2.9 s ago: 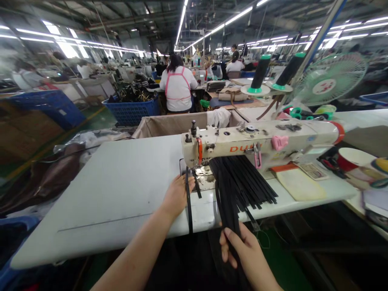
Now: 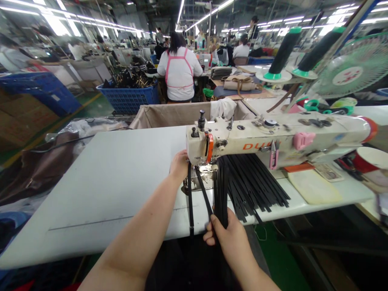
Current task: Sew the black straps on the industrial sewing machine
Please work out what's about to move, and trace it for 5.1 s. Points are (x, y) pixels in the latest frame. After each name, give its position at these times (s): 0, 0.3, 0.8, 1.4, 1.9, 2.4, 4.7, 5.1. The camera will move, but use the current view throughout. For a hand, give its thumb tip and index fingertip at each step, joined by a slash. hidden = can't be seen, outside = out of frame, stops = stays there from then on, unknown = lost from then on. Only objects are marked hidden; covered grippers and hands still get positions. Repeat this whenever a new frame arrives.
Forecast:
bunch of black straps: (221, 202) (221, 202) (222, 203) (222, 203) (225, 212) (226, 218) (221, 210) (222, 211)
right hand: (208, 210)/(214, 209) (208, 209)/(214, 208) (208, 207)/(214, 208) (209, 208)/(214, 209) (224, 217)/(217, 220) (220, 232)/(219, 237) (209, 215)/(213, 215) (210, 218)/(213, 216)

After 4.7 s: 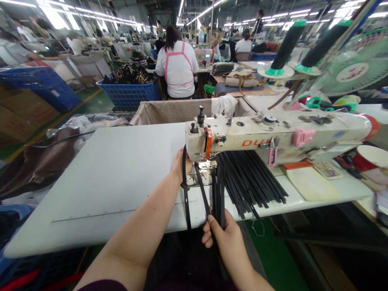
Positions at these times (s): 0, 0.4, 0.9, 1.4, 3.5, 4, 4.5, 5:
bunch of black straps: (219, 205) (220, 206) (222, 206) (222, 213) (220, 208) (220, 207) (222, 208) (219, 213)
black strap: (204, 195) (204, 195) (203, 194) (201, 186) hidden hidden hidden hidden
left hand: (194, 154)/(195, 151) (190, 158)/(193, 157) (197, 180)/(200, 175) (197, 180)/(200, 173) (196, 155)/(197, 150) unknown
right hand: (207, 210)/(211, 210) (208, 212)/(211, 211) (216, 216)/(212, 217) (220, 227)/(216, 229) (210, 220)/(212, 217) (210, 217)/(213, 216) (211, 216)/(213, 217) (225, 223)/(213, 228)

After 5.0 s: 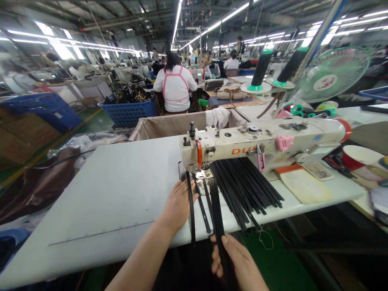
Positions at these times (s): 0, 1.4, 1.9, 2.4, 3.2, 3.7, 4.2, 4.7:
bunch of black straps: (218, 222) (222, 224) (218, 223) (215, 214) (216, 215) (218, 221) (217, 224) (216, 224)
black strap: hidden (208, 213) (204, 213) (202, 203) (202, 203) (201, 208) (199, 199) hidden
left hand: (195, 193)/(197, 183) (196, 191)/(197, 182) (187, 177)/(191, 173) (191, 166)/(192, 163) (188, 162)/(189, 163) (194, 189)/(197, 184) stops
right hand: (222, 231)/(213, 239) (214, 239)/(215, 240) (212, 236)/(213, 230) (207, 223)/(212, 223) (207, 222)/(212, 222) (213, 230)/(211, 230) (218, 236)/(216, 242) (216, 234)/(216, 239)

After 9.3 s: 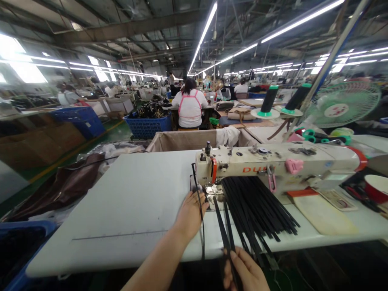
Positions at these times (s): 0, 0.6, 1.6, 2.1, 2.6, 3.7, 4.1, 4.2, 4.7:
bunch of black straps: (228, 238) (229, 241) (221, 232) (219, 231) (220, 227) (225, 228) (227, 229) (227, 231) (223, 234)
black strap: hidden (221, 228) (211, 219) (211, 219) (210, 216) (210, 215) hidden hidden hidden
right hand: (228, 249)/(224, 255) (228, 246)/(226, 257) (216, 240)/(217, 236) (214, 231)/(218, 231) (215, 230)/(217, 232) unknown

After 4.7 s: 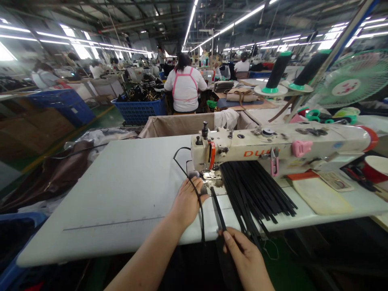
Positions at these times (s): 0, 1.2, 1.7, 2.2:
bunch of black straps: (221, 218) (209, 207) (208, 202) (208, 203)
left hand: (205, 195)/(205, 183) (199, 166)/(202, 163) unknown
right hand: (224, 232)/(220, 237) (215, 221)/(210, 207) stops

